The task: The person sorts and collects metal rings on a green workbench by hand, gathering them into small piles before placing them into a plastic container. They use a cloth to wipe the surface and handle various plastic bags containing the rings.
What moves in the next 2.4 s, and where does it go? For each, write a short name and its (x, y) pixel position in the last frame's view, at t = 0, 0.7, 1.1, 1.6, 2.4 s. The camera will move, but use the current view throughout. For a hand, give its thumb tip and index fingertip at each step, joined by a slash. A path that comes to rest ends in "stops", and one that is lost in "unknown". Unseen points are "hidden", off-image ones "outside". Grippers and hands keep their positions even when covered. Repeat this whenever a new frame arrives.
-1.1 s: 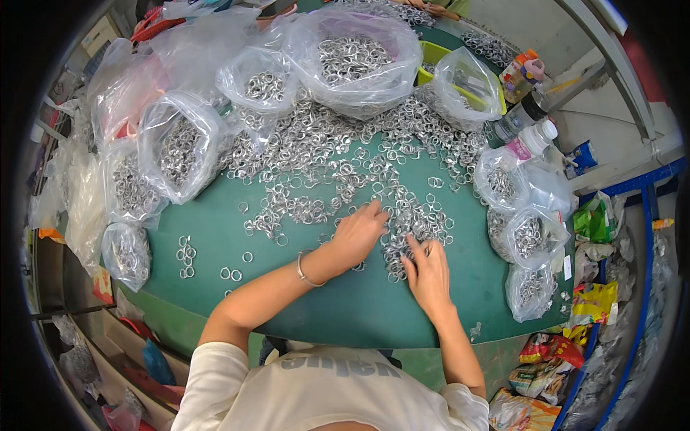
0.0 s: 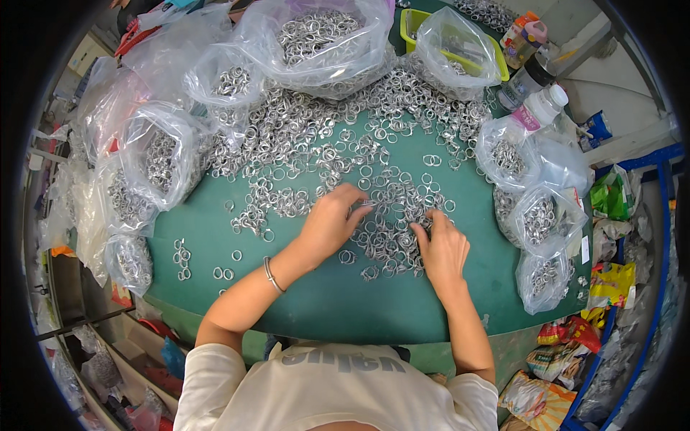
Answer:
handful of silver metal rings: (426, 223) (447, 222) (462, 246) (443, 245) (459, 232)
left hand: (365, 211)/(364, 198) (399, 214)/(402, 208) (395, 216)/(398, 212) (401, 219)/(408, 221) (394, 203)/(396, 198)
right hand: (417, 225)/(430, 219) (443, 222)/(453, 213) (468, 240)/(456, 231) (439, 245)/(447, 244) (451, 226)/(451, 222)

